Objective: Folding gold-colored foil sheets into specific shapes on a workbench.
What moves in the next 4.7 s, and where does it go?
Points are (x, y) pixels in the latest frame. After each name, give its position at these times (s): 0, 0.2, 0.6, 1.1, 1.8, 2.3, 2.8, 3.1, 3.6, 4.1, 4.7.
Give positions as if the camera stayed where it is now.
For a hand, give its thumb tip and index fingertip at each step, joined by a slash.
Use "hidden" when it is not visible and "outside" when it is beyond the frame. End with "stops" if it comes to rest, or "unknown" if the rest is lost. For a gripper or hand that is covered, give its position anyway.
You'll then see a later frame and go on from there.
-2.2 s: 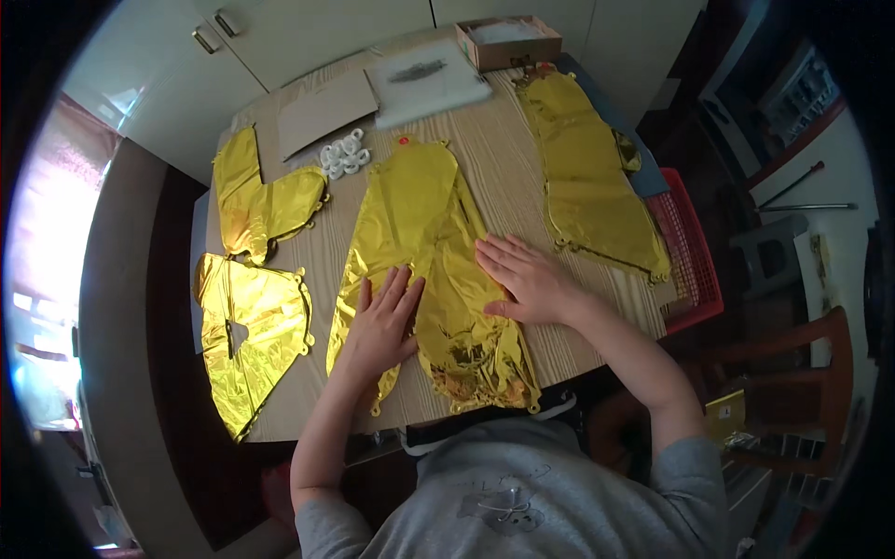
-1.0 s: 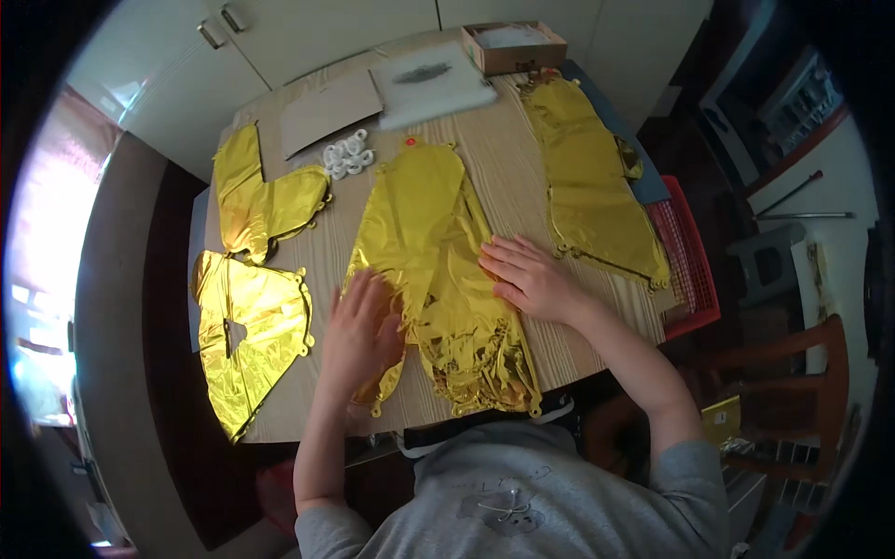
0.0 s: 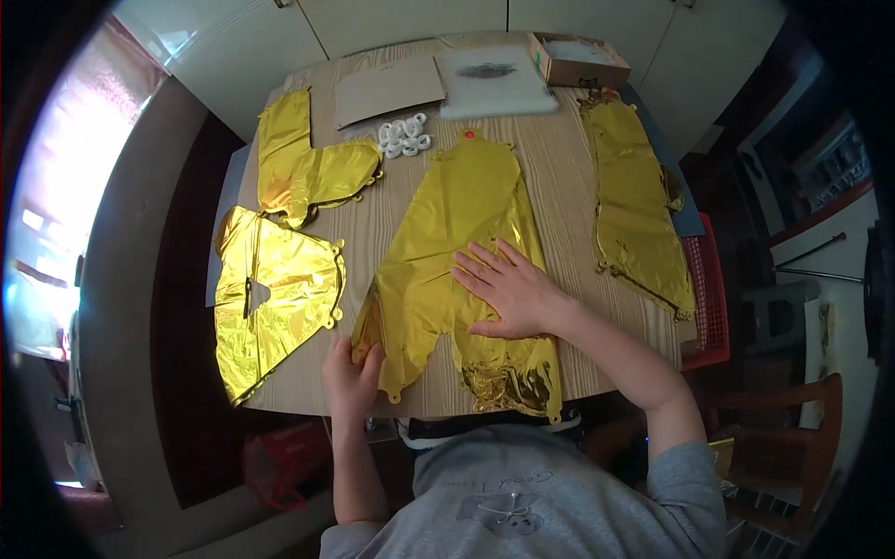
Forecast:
gold foil letter balloon: (464, 273) (467, 273) (488, 268) (486, 265) (479, 265) (479, 264) (477, 263) (474, 265) stops
left hand: (377, 348)/(364, 341) (393, 347)/(387, 341) (481, 330)/(473, 327) (460, 345)/(446, 346) (433, 338)/(418, 345) (454, 335)/(442, 341) (478, 331)/(468, 326) (436, 363)/(366, 317) (361, 349)/(365, 340) (378, 349)/(371, 353) (361, 350)/(355, 364)
right hand: (473, 326)/(459, 266) (473, 327)/(459, 266) (475, 295)/(458, 261) (463, 306)/(442, 275) (459, 306)/(436, 273) (453, 314)/(422, 288) (450, 306)/(420, 267) (436, 314)/(406, 272) (436, 313)/(405, 286) (433, 314)/(403, 283) (420, 326)/(389, 287)

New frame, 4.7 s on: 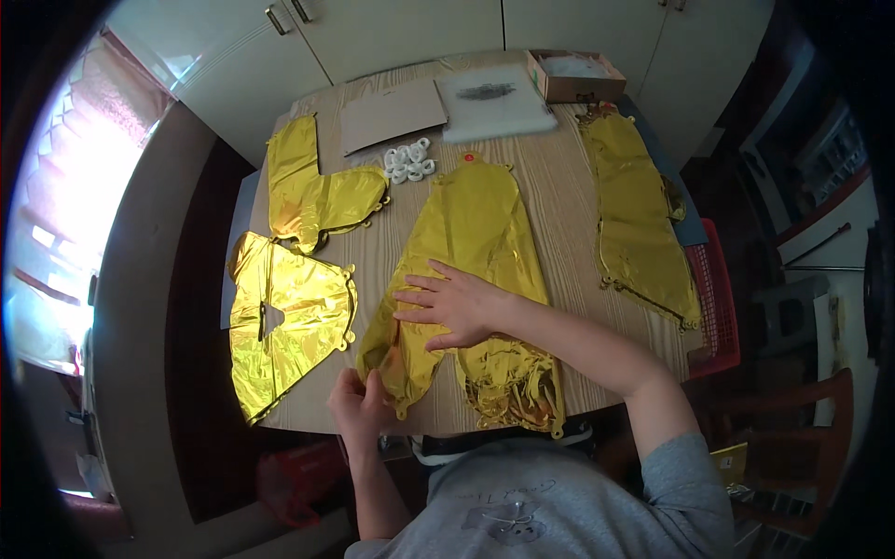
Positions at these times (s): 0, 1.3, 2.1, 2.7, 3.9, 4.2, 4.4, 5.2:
gold foil letter balloon: (475, 286) (486, 288) (494, 286) stops
left hand: (373, 371)/(368, 384) (420, 337)/(407, 314) (480, 323)/(463, 263) (508, 356)/(498, 293) (509, 376)/(510, 320) (500, 363)/(505, 318) (465, 319)/(468, 282) (454, 272)/(446, 226)
right hand: (430, 347)/(399, 310) (486, 307)/(478, 293) (517, 313)/(505, 303) (464, 268)/(447, 263) (502, 293)/(518, 285) (508, 299)/(520, 294) (515, 301)/(522, 298) (521, 309)/(529, 307)

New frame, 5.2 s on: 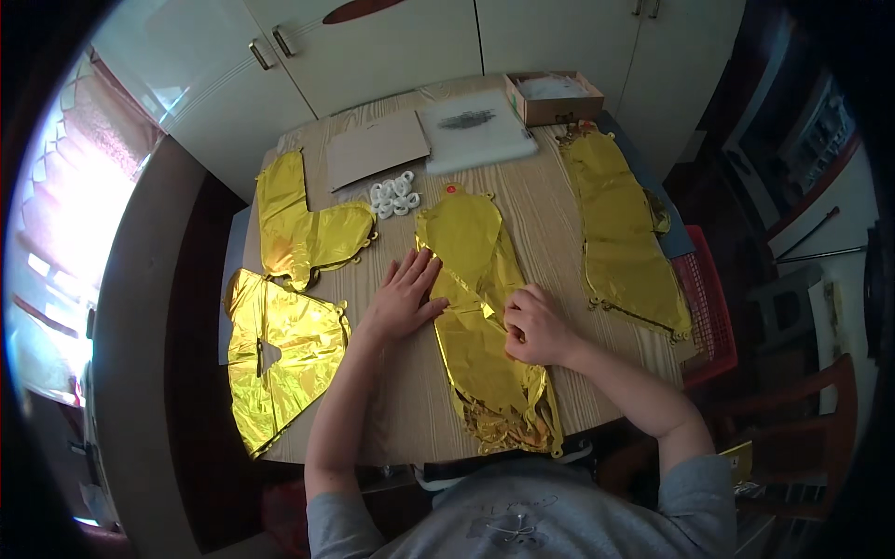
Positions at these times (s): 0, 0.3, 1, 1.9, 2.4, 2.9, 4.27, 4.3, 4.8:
right hand: (512, 335)/(520, 333) (513, 339)/(520, 334) (517, 339)/(521, 333) (517, 337)/(523, 333) (519, 332)/(523, 328) (479, 371)/(461, 334) (470, 396)/(446, 388) (470, 397)/(446, 388) (471, 398)/(444, 368)

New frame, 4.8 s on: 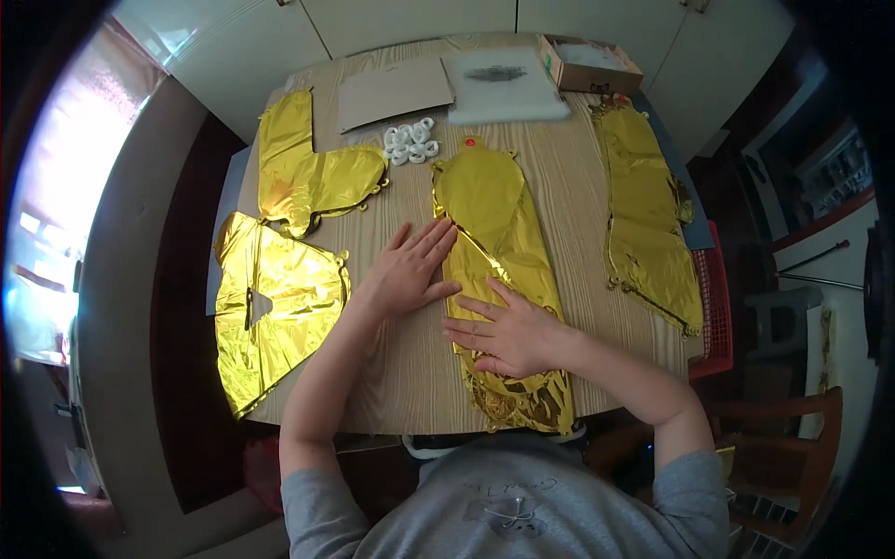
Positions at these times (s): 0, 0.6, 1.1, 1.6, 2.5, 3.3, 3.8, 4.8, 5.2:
left hand: (457, 284)/(450, 225) (447, 230)/(433, 181) (452, 304)/(455, 259) (456, 257)/(436, 197) (445, 231)/(437, 198) (447, 236)/(440, 196) (452, 265)/(432, 184) unknown
right hand: (475, 368)/(448, 333) (474, 366)/(447, 337) (472, 366)/(444, 335) (475, 374)/(449, 343) (499, 325)/(481, 301) (501, 321)/(485, 302) (503, 323)/(488, 304) (484, 308)/(453, 300) (490, 334)/(455, 329)

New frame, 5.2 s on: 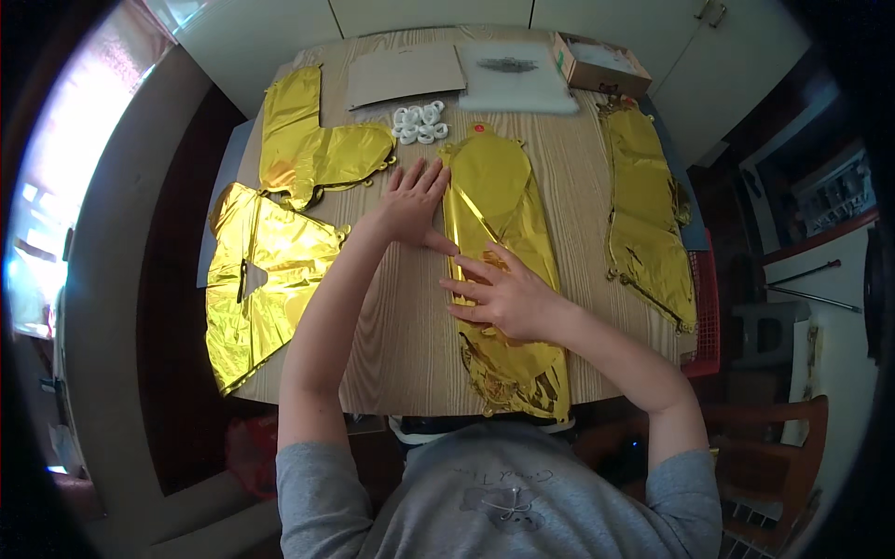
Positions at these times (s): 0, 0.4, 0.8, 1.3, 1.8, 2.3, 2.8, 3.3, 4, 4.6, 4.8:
right hand: (489, 318)/(454, 310) (481, 336)/(456, 328) (482, 344)/(455, 331) (477, 352)/(452, 331) (513, 422)/(494, 384) (555, 420)/(551, 404) (543, 195)/(544, 171) (531, 175)/(529, 158) (526, 177)/(524, 153) (521, 176)/(515, 157) (489, 149)/(484, 126)

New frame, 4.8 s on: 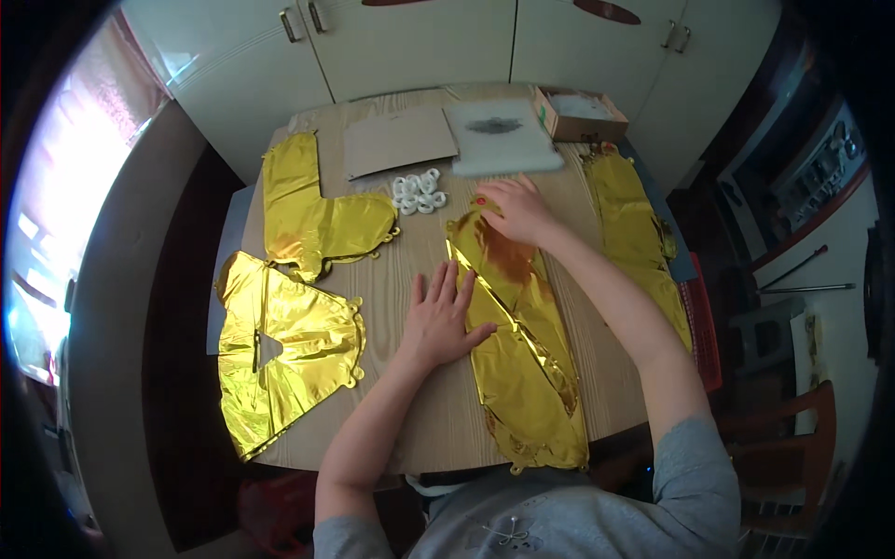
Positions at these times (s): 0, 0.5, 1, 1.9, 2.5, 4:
cardboard backing sheet: (400, 140) (395, 142) (393, 141) (513, 305) (515, 309) (507, 302)
left hand: (492, 325)/(467, 268) (499, 325)/(472, 269) (500, 325)/(471, 269) (410, 267)/(419, 257) (489, 343)/(493, 298) (486, 339)/(507, 314)
right hand: (485, 213)/(478, 191) (434, 165)/(435, 157) (436, 155)/(431, 151) (572, 329)/(564, 320) (561, 353)/(553, 342) (548, 347)/(544, 323)

